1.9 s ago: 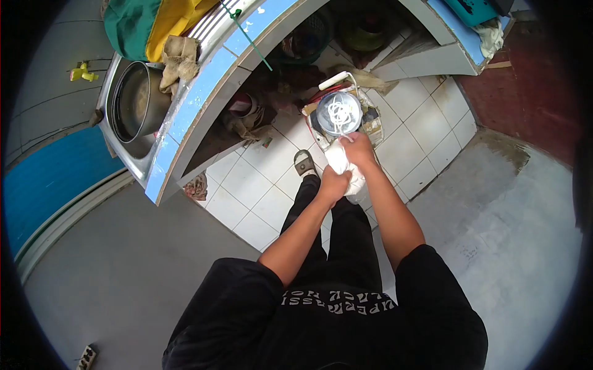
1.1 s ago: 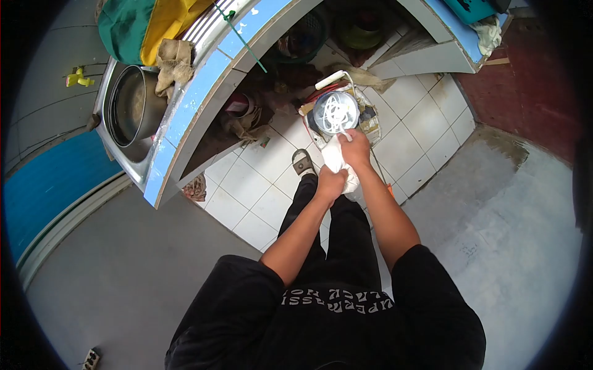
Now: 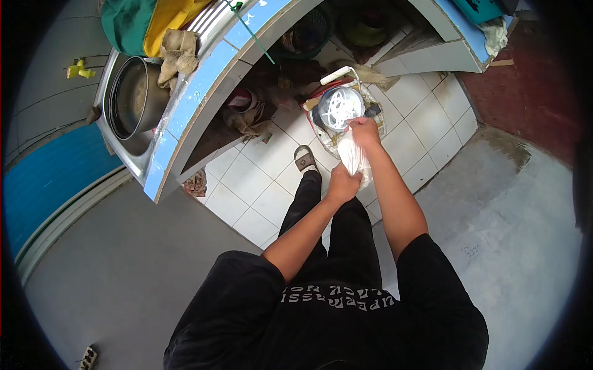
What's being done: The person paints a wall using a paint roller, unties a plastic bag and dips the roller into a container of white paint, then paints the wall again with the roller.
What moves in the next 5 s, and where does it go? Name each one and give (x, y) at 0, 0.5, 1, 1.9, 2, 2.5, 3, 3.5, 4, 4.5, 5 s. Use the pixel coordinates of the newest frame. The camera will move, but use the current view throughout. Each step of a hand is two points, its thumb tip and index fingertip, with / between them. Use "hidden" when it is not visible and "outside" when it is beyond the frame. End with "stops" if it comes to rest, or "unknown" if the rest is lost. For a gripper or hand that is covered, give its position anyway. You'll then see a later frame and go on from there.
plastic bag of white paint: (352, 155) (351, 156) (350, 156) (343, 162) (343, 161) (343, 169) (345, 97) outside outside stops
left hand: (357, 173)/(355, 161) (355, 172)/(353, 159) (353, 173)/(350, 158) (342, 175)/(338, 163) (342, 176)/(339, 162) (335, 184)/(327, 169) (301, 100)/(286, 91) outside outside outside outside
right hand: (348, 122)/(346, 124) (348, 118)/(345, 119) (348, 118)/(346, 120) (353, 124)/(350, 125) (354, 122)/(351, 124) (368, 138)/(363, 138) (390, 38)/(380, 39) unknown

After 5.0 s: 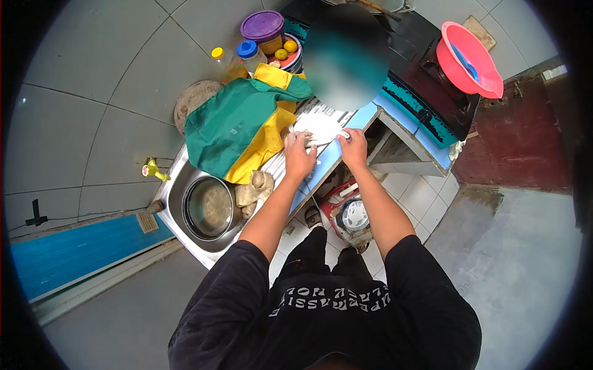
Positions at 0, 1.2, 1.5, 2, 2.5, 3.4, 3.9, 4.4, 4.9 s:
round paint container: (355, 215) (355, 215) (355, 215) (356, 214) (356, 217) (330, 248) (268, 247) (225, 230) (212, 214)
left hand: (314, 147)/(310, 135) (348, 231)/(343, 225) (346, 225)/(336, 222) (346, 224)/(340, 222) (344, 228)/(340, 228) (315, 267)/(310, 266) (253, 268)/(249, 263) (218, 251)/(210, 243) (206, 234)/(200, 230)
right hand: (338, 136)/(343, 130) (381, 227)/(384, 223) (372, 221)/(375, 217) (369, 217)/(370, 214) (371, 220)/(372, 215) (353, 248)/(352, 237) (292, 251)/(294, 238) (243, 237)/(248, 218) (224, 215)/(229, 199)

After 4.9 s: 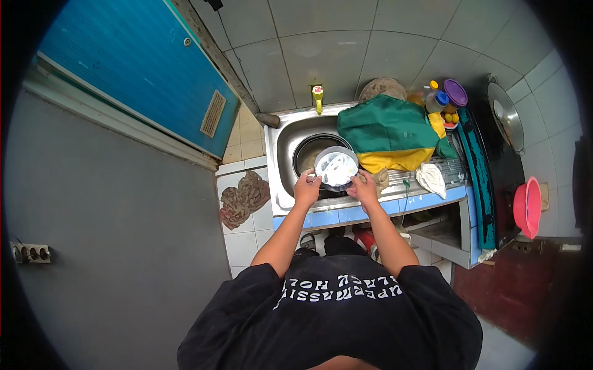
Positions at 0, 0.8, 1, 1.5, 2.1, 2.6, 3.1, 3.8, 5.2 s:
round paint container: (336, 168) (329, 169) (329, 169) (329, 169) (329, 168) (337, 167) (334, 181) (375, 240) (388, 269)
left hand: (321, 177)/(311, 170) (324, 179)/(308, 174) (324, 179)/(308, 174) (324, 177)/(307, 174) (324, 178)/(308, 175) (325, 181)/(311, 168) (320, 194)/(309, 179) (355, 245)/(353, 227) (375, 269)/(373, 260)
right hand: (351, 177)/(357, 170) (345, 169)/(349, 168) (344, 168)/(347, 168) (345, 166)/(345, 170) (345, 167)/(346, 169) (353, 179)/(358, 170) (350, 194)/(358, 184) (380, 256)/(387, 248) (392, 289)/(399, 287)

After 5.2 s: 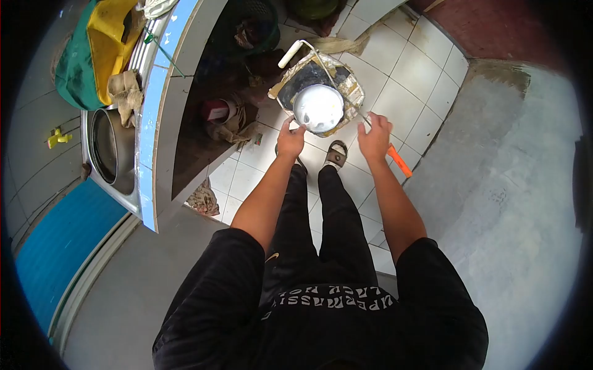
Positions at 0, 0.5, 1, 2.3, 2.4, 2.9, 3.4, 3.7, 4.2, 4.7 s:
round paint container: (318, 108) (317, 103) (319, 95) stops
paint roller with orange handle: (350, 104) (353, 105) (368, 122) (355, 155) (357, 163) (358, 164) (365, 153) (356, 159) (353, 157) (358, 153)
left hand: (304, 126)/(293, 116) (301, 119)/(292, 112) (302, 113)/(291, 106) (303, 118)/(292, 104) (302, 118)/(292, 104) (299, 115)/(294, 104) (297, 106)/(291, 98) (301, 112)/(295, 98) (303, 116)/(295, 100) (305, 115)/(297, 103)
right hand: (359, 124)/(368, 112) (372, 132)/(372, 128) (394, 172)/(395, 166) (379, 203)/(382, 195) (379, 210)/(382, 202) (378, 213)/(381, 205) (384, 209)/(386, 202) (377, 201)/(381, 193) (369, 206)/(371, 196) (372, 214)/(376, 198)

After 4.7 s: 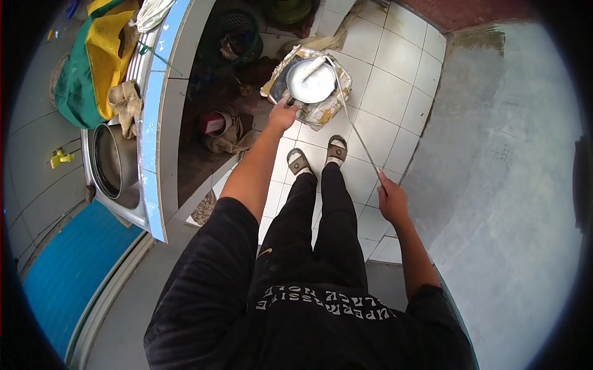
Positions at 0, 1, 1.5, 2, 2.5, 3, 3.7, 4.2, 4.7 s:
paint roller with orange handle: (355, 129) (361, 134) (344, 145) (345, 148) (356, 152) (363, 149) (371, 137) (370, 133) (375, 136)
right hand: (381, 188)/(381, 171) (379, 198)/(384, 178) (375, 203)/(375, 185) (380, 200)/(376, 191) (390, 207)/(387, 201) (400, 204)/(398, 196) (401, 191)/(398, 183) (399, 188)/(396, 181) (405, 190)/(402, 184)

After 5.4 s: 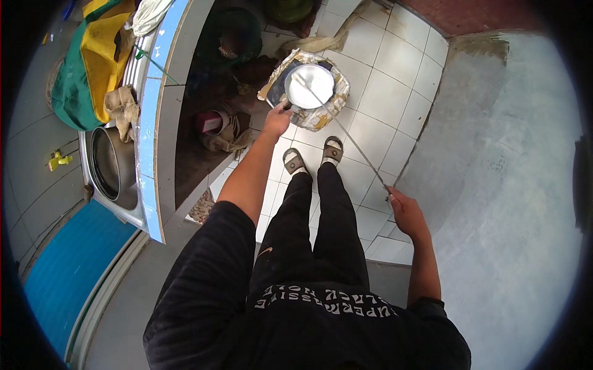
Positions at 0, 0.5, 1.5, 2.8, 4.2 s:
paint roller with orange handle: (356, 145) (364, 145) (352, 142) (343, 130) (357, 155)
left hand: (292, 110)/(287, 102) (290, 110)/(287, 102) (290, 108)/(288, 102) (286, 88)/(280, 89) (277, 94)/(274, 93)
right hand: (394, 197)/(390, 188) (391, 198)/(389, 190) (372, 191)/(370, 183) (364, 179)/(361, 171) (387, 205)/(383, 200)

